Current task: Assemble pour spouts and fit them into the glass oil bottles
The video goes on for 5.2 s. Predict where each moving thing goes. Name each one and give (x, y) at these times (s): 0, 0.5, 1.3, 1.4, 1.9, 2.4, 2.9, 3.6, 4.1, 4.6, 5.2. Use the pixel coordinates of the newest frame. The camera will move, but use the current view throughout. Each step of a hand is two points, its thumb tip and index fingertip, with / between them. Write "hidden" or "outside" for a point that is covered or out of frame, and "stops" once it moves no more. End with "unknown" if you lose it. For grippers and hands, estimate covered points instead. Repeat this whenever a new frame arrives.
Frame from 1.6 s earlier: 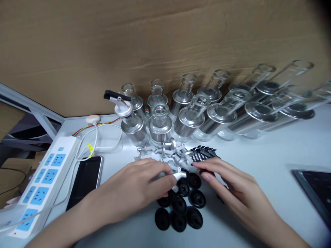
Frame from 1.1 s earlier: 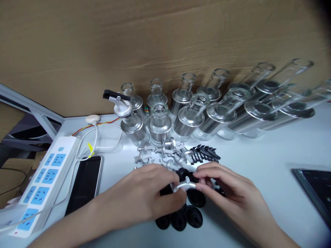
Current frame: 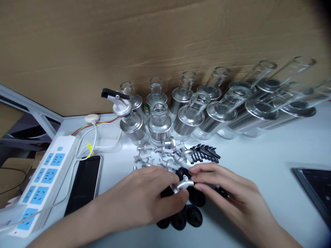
silver pour spout body: (184, 184) (188, 180) (194, 194) (194, 193) (195, 190) (209, 178) (208, 178) (204, 203) (206, 200) (209, 198) (199, 205)
small black spout tip: (198, 183) (199, 180) (206, 191) (206, 191) (207, 192) (224, 170) (222, 170) (220, 196) (221, 192) (223, 191) (219, 207)
black ribbed rubber stopper: hidden hidden hidden hidden hidden (171, 183) (169, 188) (177, 182) (179, 181) (181, 179) (178, 181)
left hand: (184, 195)/(177, 192) (184, 188)/(182, 185) (194, 211)/(191, 210) (193, 210)/(190, 210) (182, 192)/(191, 195) (172, 208)/(176, 188) (167, 194)/(178, 183) (177, 196)/(156, 204) unknown
right hand: (198, 183)/(192, 185) (197, 181)/(190, 170) (207, 186)/(188, 186) (206, 186)/(188, 188) (207, 193)/(188, 186) (220, 167)/(206, 171) (216, 166)/(202, 171) (222, 197)/(202, 192) (218, 190)/(201, 189) (221, 186)/(203, 187) (221, 209)/(203, 195)

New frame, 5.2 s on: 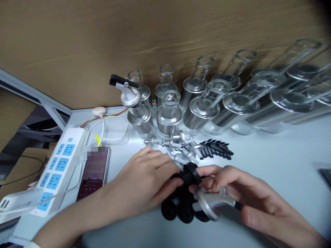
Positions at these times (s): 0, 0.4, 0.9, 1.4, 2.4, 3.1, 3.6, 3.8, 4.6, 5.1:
silver pour spout body: (213, 202) (224, 175) (215, 176) (213, 194) (206, 210) (200, 216) (212, 213) (208, 202) (198, 190) (194, 188)
small black spout tip: (238, 205) (250, 181) (240, 186) (238, 199) (229, 218) (220, 222) (237, 218) (225, 209) hidden hidden
black ribbed rubber stopper: (189, 176) (185, 174) (188, 179) (192, 197) (186, 212) (179, 217) (190, 214) (192, 205) (197, 201) (190, 202)
left hand: (181, 178)/(177, 179) (170, 169)/(164, 182) (172, 176)/(169, 189) (180, 199)/(180, 189) (169, 217)/(202, 203) (183, 241)/(187, 215) (186, 232)/(206, 214) (172, 208)/(204, 195) (201, 214)/(203, 191) (191, 187)/(190, 180)
right hand: (242, 208)/(217, 192) (246, 182)/(224, 172) (238, 183)/(222, 171) (235, 202)/(215, 186) (229, 230)/(210, 204) (218, 240)/(204, 210) (230, 228)/(214, 200) (211, 208)/(205, 193) (203, 207)/(193, 187) (195, 211)/(189, 191)

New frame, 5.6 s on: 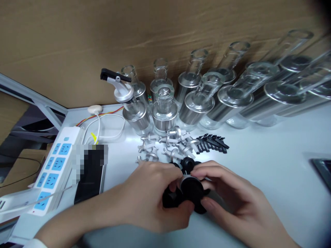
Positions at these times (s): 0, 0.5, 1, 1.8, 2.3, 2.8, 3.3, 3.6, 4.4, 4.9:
silver pour spout body: (186, 180) (185, 178) (188, 185) (192, 195) (195, 178) (198, 176) (192, 186) (186, 187) (188, 180) (182, 175)
black ribbed rubber stopper: (192, 191) (191, 191) (190, 197) (190, 206) (195, 191) (194, 196) (180, 203) (177, 198) (175, 186) (174, 180)
left hand: (185, 205)/(176, 197) (185, 205)/(180, 198) (183, 212)/(180, 202) (181, 213)/(182, 206) (186, 192)/(194, 183) (199, 207)/(211, 186) (174, 199)/(192, 202) (170, 199)/(187, 195) (194, 192)/(188, 189) (177, 185)/(187, 152)
right hand: (198, 195)/(192, 180) (202, 194)/(190, 179) (203, 209)/(184, 188) (201, 210)/(191, 199) (197, 196)/(199, 185) (199, 196)/(204, 195) (227, 164)/(225, 166) (226, 145)/(221, 142) (220, 146)/(217, 144) (221, 147)/(218, 147)

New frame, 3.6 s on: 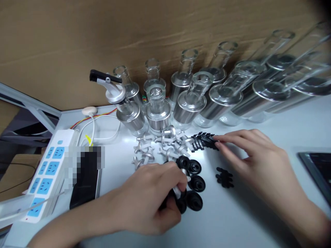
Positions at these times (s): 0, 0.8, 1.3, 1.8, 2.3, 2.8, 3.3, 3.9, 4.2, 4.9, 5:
silver pour spout body: (180, 186) (182, 179) (177, 174) (178, 174) (181, 175) (182, 178) (182, 180) (184, 187) stops
black ribbed rubber stopper: (171, 197) (170, 185) (169, 180) (170, 180) (170, 181) (172, 185) (171, 187) (173, 194) (174, 195) (171, 191) (171, 192)
black spout lever cap: (217, 143) (213, 143) (212, 144) (209, 145) (193, 165) (194, 170) (192, 173) (194, 182) (195, 186) stops
left hand: (165, 198)/(181, 194) (188, 191)/(182, 188) (172, 184)/(181, 151) (175, 186)/(183, 144) (173, 181)/(190, 149) (176, 184)/(194, 155) (181, 189)/(193, 165) (195, 201)/(193, 169) (193, 198)/(196, 169) stops
right hand: (219, 142)/(214, 140) (213, 144)/(211, 142) (214, 145)/(212, 145) (213, 151)/(211, 153) (197, 167)/(197, 177) (194, 171)/(195, 182) (191, 173)/(193, 184) (192, 188)/(181, 187) (191, 189)/(186, 191) (192, 190)/(176, 182) (192, 189)/(178, 183)

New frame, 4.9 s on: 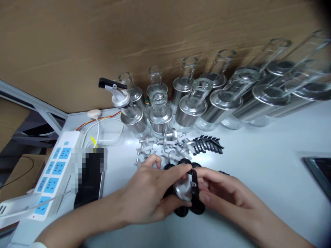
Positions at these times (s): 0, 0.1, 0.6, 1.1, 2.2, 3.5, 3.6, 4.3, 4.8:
silver pour spout body: (185, 188) (185, 190) (187, 195) (188, 196) (153, 86) (148, 94) (148, 96) (151, 98) (156, 101)
black ribbed rubber stopper: (172, 192) (172, 193) hidden hidden hidden hidden hidden hidden (157, 114)
black spout lever cap: (194, 185) (195, 186) (198, 187) (197, 185) (156, 66) (150, 82) (148, 84) (152, 81) (157, 81)
left hand: (192, 199)/(195, 170) (192, 199)/(194, 171) (197, 209)/(207, 179) (200, 214)/(203, 178) (151, 136)/(154, 116) (155, 135)/(160, 108) (156, 136)/(161, 110) (147, 140)/(158, 115) (139, 152)/(164, 134)
right hand: (193, 191)/(177, 184) (192, 190)/(179, 185) (193, 193)/(187, 197) (195, 192)/(184, 190) (163, 69)/(145, 65) (157, 85)/(139, 81) (157, 87)/(139, 85) (164, 91)/(139, 78) (199, 155)/(182, 153)

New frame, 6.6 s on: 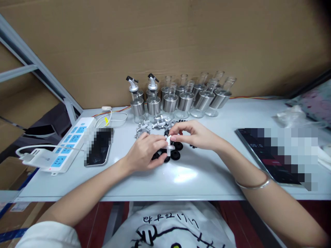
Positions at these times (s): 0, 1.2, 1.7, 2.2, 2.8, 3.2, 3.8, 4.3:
silver pour spout body: (169, 145) (166, 144) (166, 143) (167, 142) (167, 140) (168, 146) (166, 139) (167, 136)
small black spout tip: hidden (191, 136) (185, 130) (178, 127) (172, 128) (176, 130) (173, 127) (172, 129)
left hand: (165, 152)/(167, 146) (165, 150)/(167, 143) (165, 151)/(168, 143) (165, 151)/(168, 141) (164, 152)/(169, 138) (167, 155)/(172, 141) (164, 147)/(168, 136) (165, 147)/(167, 138)
right hand: (170, 138)/(170, 139) (190, 136)/(192, 139) (188, 131)/(187, 134) (179, 126)/(182, 127) (174, 128)/(168, 127) (176, 130)/(181, 131) (176, 126)/(173, 126) (173, 128)/(166, 132)

